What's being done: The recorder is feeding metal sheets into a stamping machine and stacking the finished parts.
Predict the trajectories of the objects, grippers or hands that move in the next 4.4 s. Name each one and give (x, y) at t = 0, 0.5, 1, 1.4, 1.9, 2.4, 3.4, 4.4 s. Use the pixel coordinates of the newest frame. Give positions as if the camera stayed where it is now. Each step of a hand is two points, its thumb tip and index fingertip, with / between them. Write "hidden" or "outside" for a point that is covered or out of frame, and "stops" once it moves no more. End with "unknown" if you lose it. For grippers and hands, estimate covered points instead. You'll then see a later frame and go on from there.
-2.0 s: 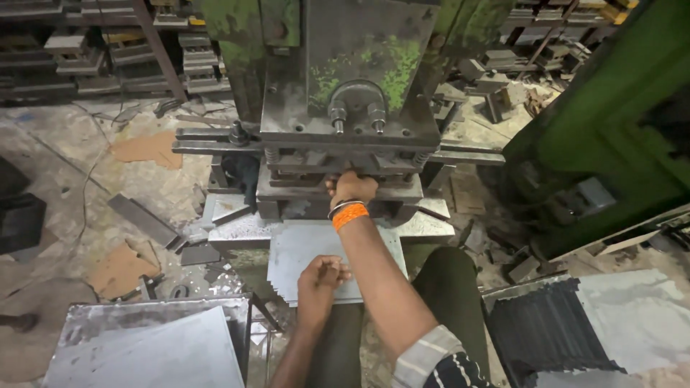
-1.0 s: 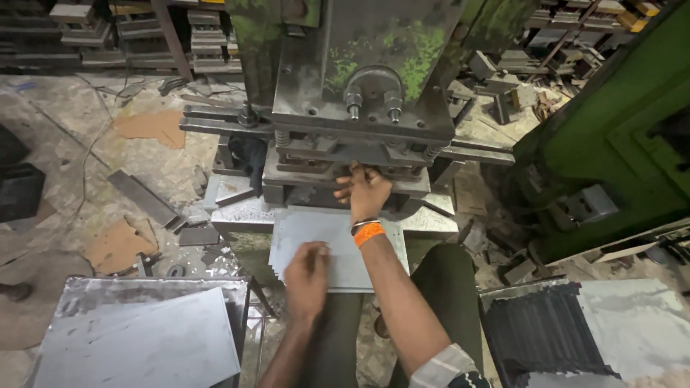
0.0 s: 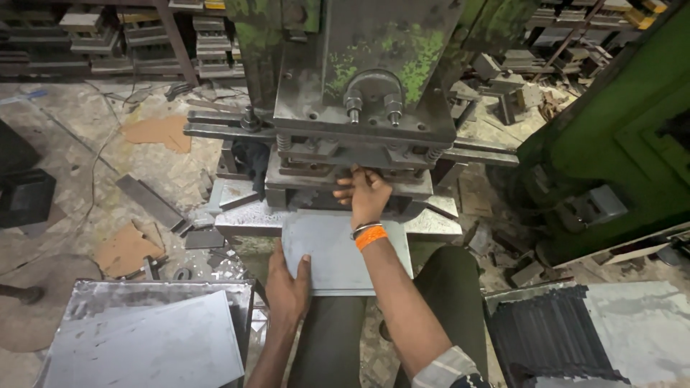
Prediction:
grey metal sheet: (358, 160) (356, 154) (356, 152) (352, 178) (345, 212) (339, 247) (341, 253) (341, 253)
grey metal sheet: (149, 345) (149, 345) (149, 345) (149, 345) (149, 345) (149, 345) (182, 368) (350, 194)
left hand: (303, 260)/(277, 242) (332, 271)/(315, 243) (357, 290)/(352, 261) (356, 292)/(352, 264) (341, 291)/(333, 262) (192, 268)/(164, 250) (145, 364)/(105, 349) (294, 217)/(294, 212)
right hand: (359, 169)/(352, 172) (358, 164)/(350, 171) (358, 163)/(351, 173) (355, 164)/(351, 171) (368, 166)/(363, 167) (352, 272)/(350, 298) (271, 348)/(264, 336) (359, 217)/(358, 224)

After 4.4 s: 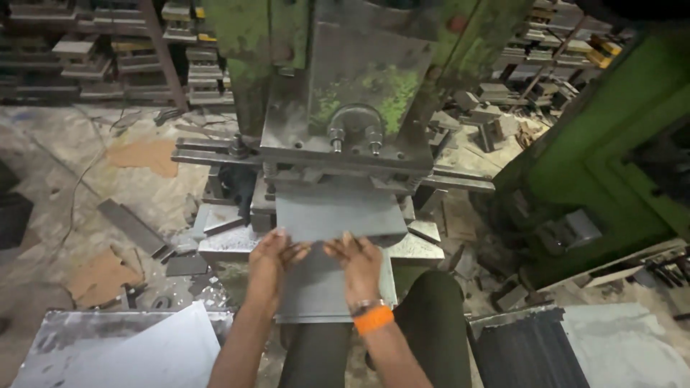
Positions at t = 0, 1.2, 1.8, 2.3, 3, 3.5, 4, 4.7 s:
grey metal sheet: (339, 211) (353, 176) (351, 176) (342, 214) (327, 272) (334, 282) stops
grey metal sheet: (146, 358) (146, 358) (146, 358) (146, 358) (146, 358) (191, 366) (326, 245) (343, 210)
left hand: (284, 234)/(284, 229) (362, 319)/(368, 306) (361, 316)/(365, 308) (361, 315)/(367, 308) (57, 344)/(39, 329) (158, 372)/(115, 359) (274, 285)/(272, 258) (331, 276)/(336, 273)
right hand: (348, 235)/(348, 241) (352, 187)/(345, 196) (350, 187)/(343, 197) (348, 188)/(342, 194) (348, 292)/(350, 321) (258, 364)/(250, 347) (353, 310)/(347, 287) (348, 194)/(344, 193)

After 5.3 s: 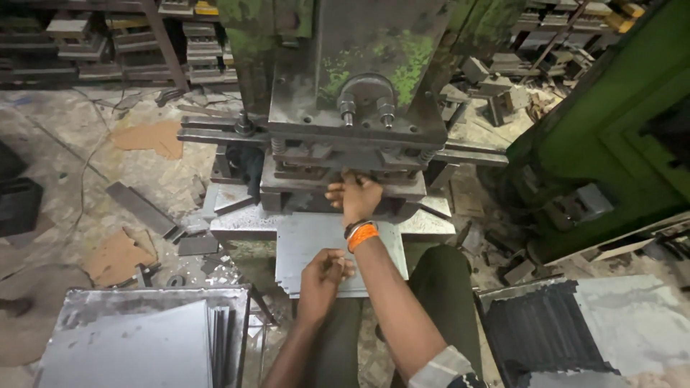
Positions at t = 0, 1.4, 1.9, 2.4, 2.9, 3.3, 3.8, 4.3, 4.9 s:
grey metal sheet: (354, 161) (346, 178) (321, 262) (325, 267) stops
grey metal sheet: (132, 349) (132, 349) (132, 349) (149, 379) (186, 339) (290, 248) (342, 191) (340, 164) (349, 165)
left hand: (338, 266)/(346, 256) (269, 263)/(274, 260) outside (178, 341)/(136, 332) (163, 358)/(139, 350) (225, 299)/(227, 279) (274, 217)/(280, 211) (331, 263)/(338, 257) (338, 266)/(349, 258)
right hand: (348, 170)/(343, 177) (355, 182)/(352, 186) (315, 297)/(308, 295) (227, 387)/(225, 387) (235, 351)/(244, 328) (352, 278)/(354, 272) (345, 208)/(339, 213) (346, 177)/(339, 172) (352, 176)/(345, 185)

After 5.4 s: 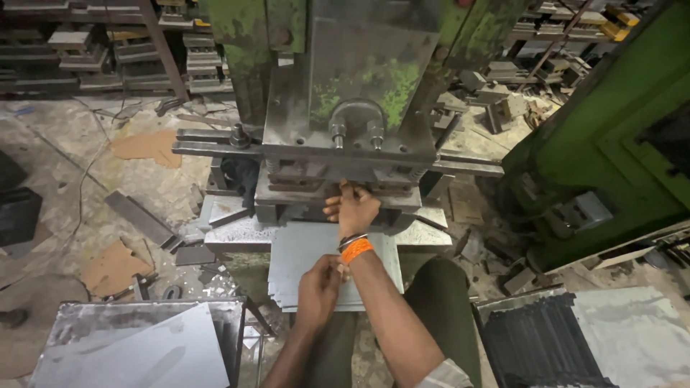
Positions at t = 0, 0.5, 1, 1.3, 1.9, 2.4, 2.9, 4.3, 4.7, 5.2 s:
grey metal sheet: (341, 199) (337, 229) (332, 258) (337, 263) (337, 263) (337, 263) (337, 263) (337, 263) (337, 263) hidden
grey metal sheet: (146, 354) (146, 354) (146, 354) outside (301, 242) (353, 183) (356, 168) hidden (351, 196) (326, 258)
grey metal sheet: hidden hidden hidden (141, 363) (141, 363) (141, 363) (141, 363) (141, 363) (141, 363) outside
left hand: (338, 273)/(345, 265) (316, 269)/(320, 262) (97, 333)/(76, 319) (193, 367)/(144, 362) (254, 279)/(257, 263) (297, 243)/(306, 232) (338, 265)/(341, 255) (338, 269)/(342, 256) (269, 268)/(265, 263) (118, 351)/(64, 351)
right hand: (346, 181)/(340, 190) (347, 187)/(341, 185) (332, 303)/(332, 323) (230, 381)/(224, 377) (341, 292)/(342, 275) (352, 187)/(347, 193) (357, 175)/(357, 173) (356, 180)/(350, 186) (354, 214)/(348, 223) (274, 330)/(282, 345)

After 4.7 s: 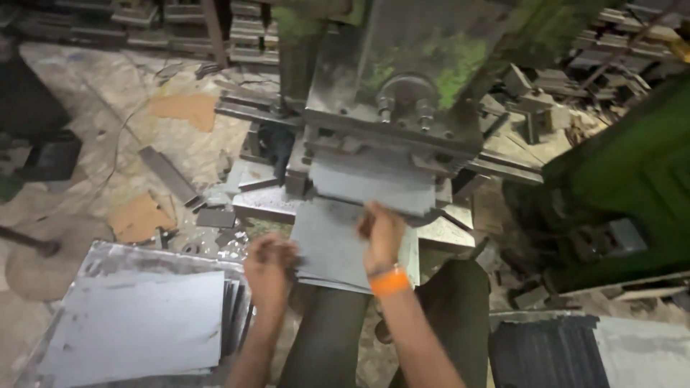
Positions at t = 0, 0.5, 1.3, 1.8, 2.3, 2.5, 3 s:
grey metal sheet: (373, 183) (339, 241) stops
grey metal sheet: (138, 325) (128, 342) (295, 214) (366, 167) (368, 142) stops
left hand: (283, 242)/(279, 236) (132, 297)/(85, 288) (239, 245)/(248, 242) (310, 192)/(317, 186) (331, 228)/(336, 223) (333, 230)/(339, 224) (332, 234)/(339, 226)
right hand: (373, 202)/(367, 210) (280, 303)/(285, 318) (368, 253)/(354, 256) (367, 178)/(360, 185) (371, 150)/(363, 154) (367, 147)/(357, 158) (367, 157)/(358, 159)

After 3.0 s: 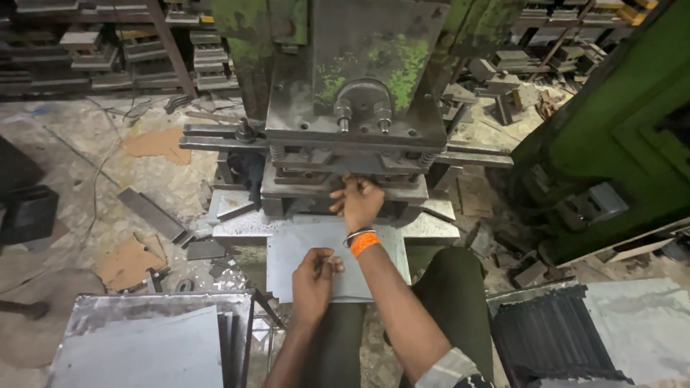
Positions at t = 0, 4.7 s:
grey metal sheet: (349, 164) (334, 270)
left hand: (327, 265)/(333, 255) (75, 361)/(14, 373)
right hand: (351, 179)/(342, 182) (240, 334)/(255, 319)

